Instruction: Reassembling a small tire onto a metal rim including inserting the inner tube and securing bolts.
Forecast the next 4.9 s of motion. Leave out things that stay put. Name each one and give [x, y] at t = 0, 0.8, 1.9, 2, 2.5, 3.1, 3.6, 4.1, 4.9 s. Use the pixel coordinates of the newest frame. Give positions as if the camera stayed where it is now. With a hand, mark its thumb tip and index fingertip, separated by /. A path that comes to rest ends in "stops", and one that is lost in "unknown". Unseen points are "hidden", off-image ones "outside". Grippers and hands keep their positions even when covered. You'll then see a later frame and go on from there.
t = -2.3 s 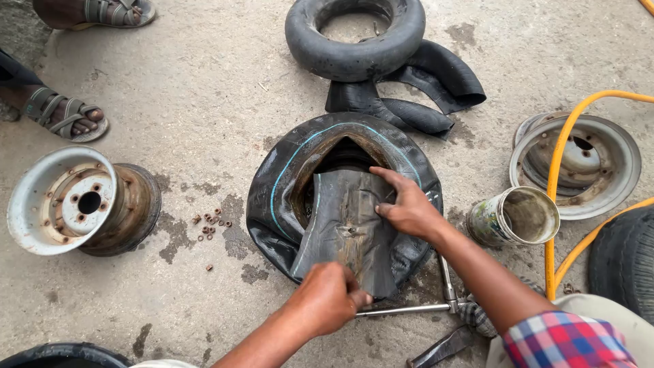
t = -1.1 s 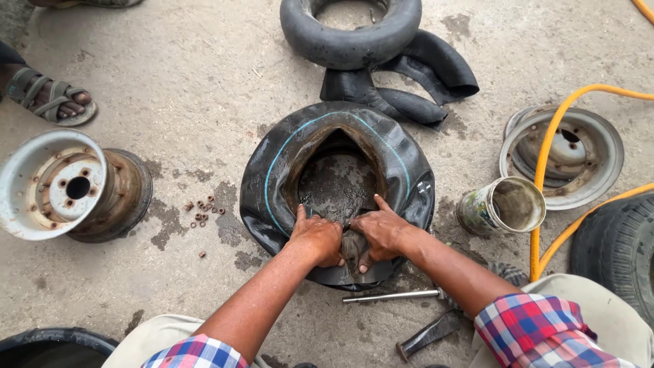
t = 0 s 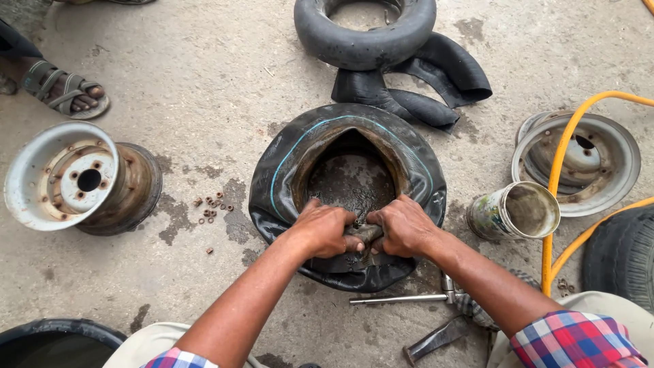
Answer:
black inner tube with blue stripe: [347, 194] [351, 199] [368, 143] [358, 151] [361, 166] [359, 162] [361, 165] [367, 161] [373, 160]
rectangular rubber flap piece: [366, 235] [356, 235] [384, 151] [373, 164] [344, 191] [347, 208] [344, 206] [347, 219] [346, 214]
left hand: [364, 252]/[352, 228] [341, 258]/[342, 233] [338, 183]/[337, 167] [327, 190]/[325, 175] [329, 219]/[306, 209] [326, 213]/[322, 206] [332, 214]/[319, 214] [338, 209]/[324, 219] [333, 221]/[328, 222]
right hand: [376, 251]/[372, 229] [378, 259]/[370, 232] [373, 182]/[388, 167] [362, 192]/[375, 175] [354, 217]/[352, 184] [354, 225]/[362, 209] [358, 231]/[363, 217] [366, 239]/[363, 228] [353, 224]/[349, 190]

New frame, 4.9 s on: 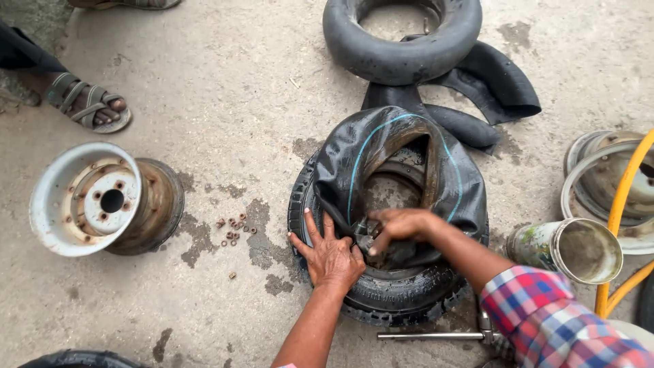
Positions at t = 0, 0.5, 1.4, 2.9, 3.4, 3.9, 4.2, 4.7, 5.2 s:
black inner tube with blue stripe: [399, 182] [397, 180] [404, 181] [405, 184] [414, 191] [414, 188] [413, 200] [414, 194] [418, 203]
left hand: [355, 252]/[349, 250] [343, 218]/[337, 225] [342, 234]/[344, 230] [341, 235]/[345, 230] [352, 208]/[334, 206] [344, 215]/[347, 207] [341, 220]/[337, 214] [355, 202]/[337, 187] [355, 204]/[343, 199]
right hand: [375, 252]/[371, 211] [358, 248]/[363, 221] [360, 251]/[359, 241] [374, 269]/[374, 257] [361, 223]/[361, 210] [348, 226]/[356, 225] [349, 250]/[351, 244] [353, 220]/[356, 220] [358, 219]/[358, 212]

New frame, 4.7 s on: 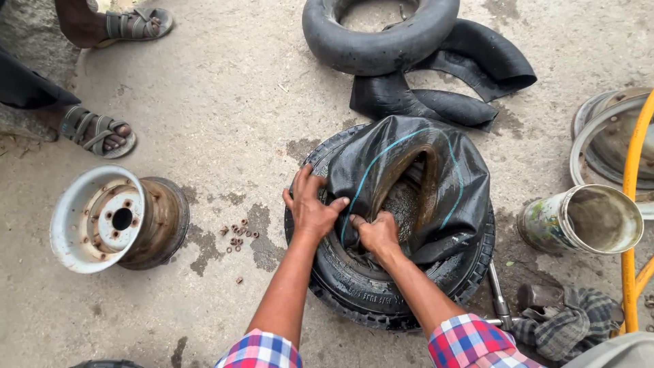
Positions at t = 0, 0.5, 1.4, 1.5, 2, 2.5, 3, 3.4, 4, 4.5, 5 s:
black inner tube with blue stripe: [407, 186] [412, 195] [419, 203] [407, 202] [396, 194] [399, 190] [404, 201] [413, 194] [406, 191] [402, 190] [386, 200]
left hand: [347, 201]/[327, 188] [348, 204]/[336, 200] [336, 198]/[333, 180] [331, 197]/[331, 178] [328, 198]/[326, 180] [332, 196]/[328, 179] [414, 225]/[412, 210] [425, 268]/[414, 241] [430, 243]/[418, 238] [439, 248]/[426, 236] [436, 245]/[423, 234]
right hand: [348, 220]/[353, 220] [351, 218]/[354, 212] [346, 204]/[367, 204] [341, 207]/[358, 207] [342, 225]/[348, 203] [350, 239]/[348, 231] [461, 242]/[474, 197] [453, 245]/[440, 207] [446, 219]/[457, 184] [438, 208]/[450, 156] [418, 208]/[408, 164]

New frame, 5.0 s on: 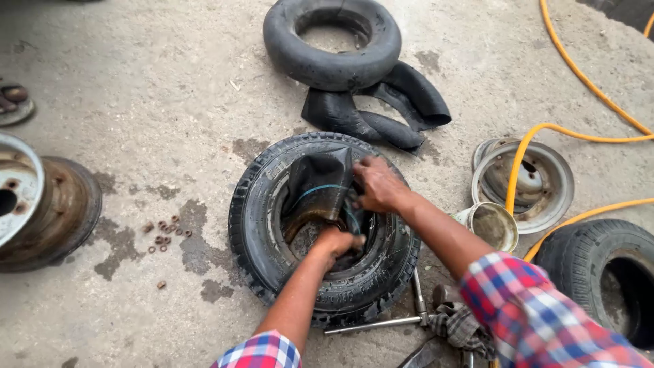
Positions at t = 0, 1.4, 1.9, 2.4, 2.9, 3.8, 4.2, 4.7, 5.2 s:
black inner tube with blue stripe: [325, 196] [336, 199] [362, 185] [353, 182] [383, 169] [356, 187] [328, 185] [326, 179] [336, 189]
left hand: [364, 241]/[352, 233] [343, 270]/[341, 264] [369, 215]/[347, 211] [366, 218]/[351, 217] [355, 203]/[346, 200] [335, 217]/[354, 207] [350, 213]/[359, 209] [321, 196]/[338, 190] [319, 187]/[338, 179]
right hand: [357, 203]/[350, 163] [382, 215]/[381, 159] [385, 213]/[381, 158] [385, 212]/[382, 158] [384, 213]/[382, 160] [345, 215]/[348, 184] [362, 217]/[359, 195] [367, 225]/[365, 199] [370, 238]/[369, 201]

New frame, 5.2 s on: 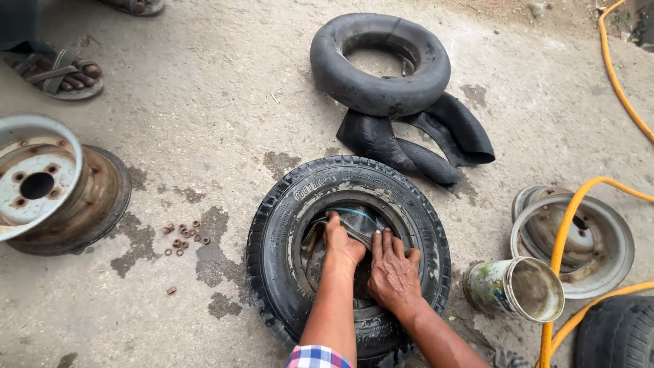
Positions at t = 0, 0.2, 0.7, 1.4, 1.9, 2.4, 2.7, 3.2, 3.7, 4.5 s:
black inner tube with blue stripe: [349, 223] [347, 214] [345, 215] [364, 208] [374, 202] stops
left hand: [332, 208]/[352, 202] [329, 203]/[344, 200] [362, 207]/[369, 214] [379, 220]/[377, 231] [374, 222]/[377, 233] [383, 210]/[369, 216] [324, 226]/[320, 158] [309, 199]/[314, 156] [308, 195]/[307, 151] [292, 204]/[316, 159]
right hand: [378, 270]/[381, 231] [373, 262]/[376, 231] [375, 256]/[381, 222] [401, 252]/[435, 205] [398, 254]/[430, 207] [392, 251]/[424, 205] [371, 223]/[398, 173] [371, 207]/[389, 164] [375, 200]/[391, 162] [367, 256]/[387, 265]

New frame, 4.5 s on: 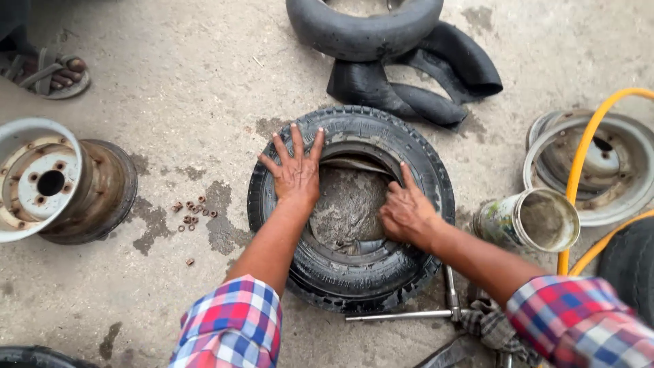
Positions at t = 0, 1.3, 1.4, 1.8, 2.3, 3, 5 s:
black inner tube with blue stripe: [349, 164] [363, 182] [364, 177] [371, 178] [373, 180] [379, 176] hidden
left hand: [305, 176]/[321, 128] [352, 240]/[352, 239] [348, 242]/[348, 240] [352, 243]/[352, 239] [337, 251]/[345, 227] [337, 258]/[331, 239] unknown
right hand: [384, 218]/[405, 224] [347, 279]/[358, 261] [352, 285]/[351, 247] [347, 280]/[354, 262] [346, 250]/[348, 241] [351, 242]/[347, 241] outside

